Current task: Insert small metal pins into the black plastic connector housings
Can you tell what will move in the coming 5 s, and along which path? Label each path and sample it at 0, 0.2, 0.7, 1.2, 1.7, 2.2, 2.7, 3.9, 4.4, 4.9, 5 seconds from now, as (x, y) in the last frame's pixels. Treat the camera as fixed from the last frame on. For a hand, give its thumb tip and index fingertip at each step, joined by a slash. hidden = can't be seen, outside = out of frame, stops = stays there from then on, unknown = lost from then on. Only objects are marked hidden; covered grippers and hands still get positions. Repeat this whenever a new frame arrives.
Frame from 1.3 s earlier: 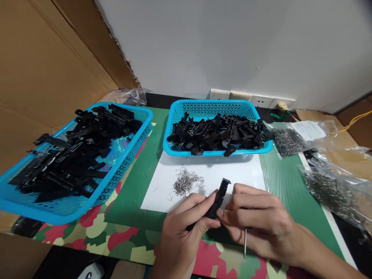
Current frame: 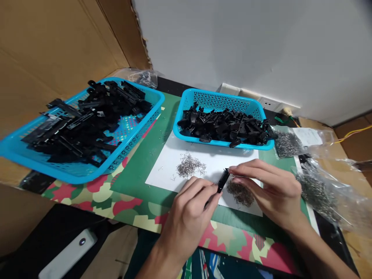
black plastic connector housing: (221, 184) (220, 185) (219, 188) (215, 185) (215, 196) (212, 191) (215, 186) (169, 91) (170, 104) stops
thin metal rod tool: (240, 176) (241, 170) (233, 176) (230, 183) (226, 190) (221, 184) (226, 187) (229, 195) (227, 195) (230, 197) (230, 197)
left hand: (216, 192)/(222, 190) (216, 193)/(221, 193) (216, 191)/(220, 197) (214, 190)/(216, 187) (213, 196)/(224, 190) (207, 194)/(217, 190) (208, 188)/(217, 184) (165, 96)/(171, 93) (104, 110)/(99, 109) (87, 120)/(73, 112) (85, 122)/(71, 121)
right hand: (239, 178)/(231, 175) (227, 180)/(229, 181) (222, 182)/(224, 188) (231, 175)/(221, 174) (224, 186)/(214, 188) (225, 186)/(215, 185) (225, 187)/(217, 188) (232, 184)/(223, 186) (232, 186)/(221, 184) (235, 186)/(226, 192) (236, 186)/(227, 193)

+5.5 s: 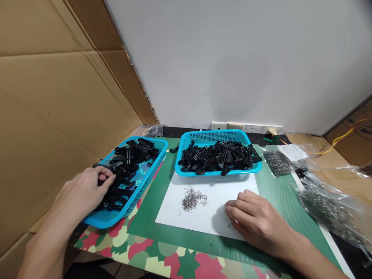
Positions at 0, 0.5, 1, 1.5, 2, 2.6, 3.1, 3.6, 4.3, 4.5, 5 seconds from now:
black plastic connector housing: (101, 181) (92, 180) (201, 203) (213, 202) (217, 207) (218, 210) (221, 214) (220, 214) (223, 212) (223, 209) (224, 207)
thin metal rod tool: (231, 224) (230, 224) (239, 212) (243, 208) (235, 207) (230, 221) (230, 226) (236, 236) (240, 229) (239, 223) (235, 208)
left hand: (113, 175)/(110, 179) (108, 166)/(101, 162) (199, 201)/(199, 201) (219, 214)/(216, 197) (220, 218)/(219, 207) (216, 220)/(217, 207) (218, 223)/(221, 210) (218, 225)/(220, 213) (220, 224)/(225, 210) (221, 222)/(226, 207) (220, 219)/(219, 212)
right hand: (233, 213)/(229, 220) (232, 212)/(226, 217) (235, 206)/(230, 211) (233, 208)/(232, 211) (227, 211)/(226, 215) (227, 220)/(223, 222) (228, 225)/(222, 231) (231, 231)/(225, 236) (231, 223)/(225, 228) (230, 223)/(220, 221) (233, 210)/(224, 216)

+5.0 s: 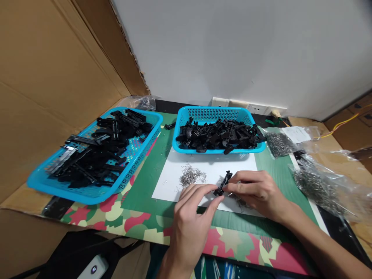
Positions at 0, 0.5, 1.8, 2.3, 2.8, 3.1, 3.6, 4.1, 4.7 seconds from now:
black plastic connector housing: (223, 184) (221, 186) (219, 184) (216, 185) (214, 177) (203, 170) (214, 176) (215, 176) (224, 185)
thin metal rod tool: (237, 185) (234, 173) (254, 156) (244, 171) (234, 178) (236, 178) (239, 178) (234, 182) (235, 173)
left hand: (219, 196)/(218, 189) (217, 196)/(221, 196) (214, 192)/(217, 187) (212, 192)/(217, 185) (204, 186)/(207, 182) (208, 189)/(210, 188) (219, 193)/(227, 192) (219, 195)/(227, 199) (222, 194)/(227, 181)
right hand: (233, 187)/(223, 193) (237, 181)/(227, 183) (248, 162)/(244, 160) (241, 175)/(240, 179) (238, 180)/(240, 185) (241, 175)/(243, 180) (235, 182)/(239, 186) (226, 191)/(231, 192) (232, 175)/(232, 179)

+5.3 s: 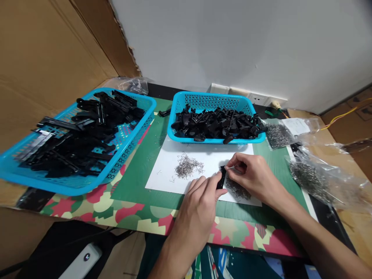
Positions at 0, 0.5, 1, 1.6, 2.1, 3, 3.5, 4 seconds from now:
black plastic connector housing: (221, 177) (222, 178) (222, 178) (222, 178) (222, 177) (237, 110) hidden hidden
thin metal rod tool: (231, 167) (231, 169) (233, 160) (234, 156) (234, 157) (248, 154) hidden hidden
left hand: (219, 190)/(225, 174) (220, 190)/(225, 175) (219, 191)/(225, 175) (220, 191)/(225, 174) (213, 189)/(226, 173) (251, 121)/(248, 116) (198, 121)/(201, 111) (109, 133)/(114, 126)
right hand: (231, 170)/(229, 170) (232, 172)/(229, 173) (235, 161)/(226, 162) (228, 158)/(229, 162) (229, 160)/(229, 164) (246, 159)/(239, 158) (264, 157)/(261, 144) (255, 167)/(247, 162)

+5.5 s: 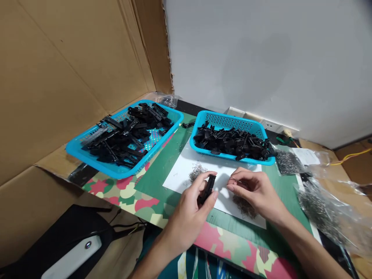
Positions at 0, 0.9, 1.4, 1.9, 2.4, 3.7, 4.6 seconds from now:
black plastic connector housing: (207, 190) (218, 187) (220, 185) (223, 185) (226, 193) (227, 192) (223, 197)
thin metal rod tool: (234, 181) (242, 194) (252, 186) (245, 197) (238, 226) (233, 200) (237, 181)
left hand: (218, 190)/(217, 178) (234, 188)/(228, 193) (228, 191)/(228, 178) (230, 198)/(220, 172) (234, 211)/(220, 176) (221, 197)/(222, 195) (221, 200)/(227, 196)
right hand: (227, 186)/(228, 189) (242, 195)/(233, 189) (246, 184)/(241, 185) (243, 193)/(240, 198) (237, 215)/(232, 218) (239, 193)/(230, 196) (229, 186)/(230, 191)

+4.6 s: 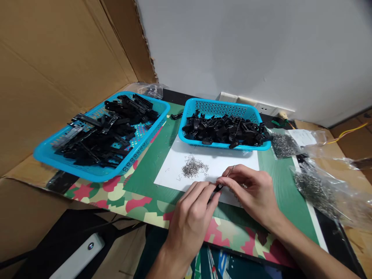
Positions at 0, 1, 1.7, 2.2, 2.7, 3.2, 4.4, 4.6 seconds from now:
black plastic connector housing: (217, 189) (208, 172) (217, 168) (221, 169) (218, 172) (223, 179) stops
thin metal rod tool: (230, 171) (242, 165) (242, 166) (240, 169) (250, 163) (236, 169) (233, 167) (235, 161)
left hand: (215, 192)/(221, 187) (208, 187)/(209, 182) (221, 181)/(228, 179) (227, 181)/(230, 186) (215, 181)/(216, 169) (223, 188)/(227, 176) stops
right hand: (221, 178)/(224, 183) (239, 172)/(238, 175) (238, 173)/(241, 179) (230, 182)/(236, 184) (237, 169)/(239, 174) (232, 173)/(233, 177) (237, 168)/(226, 168) (237, 163)/(232, 166)

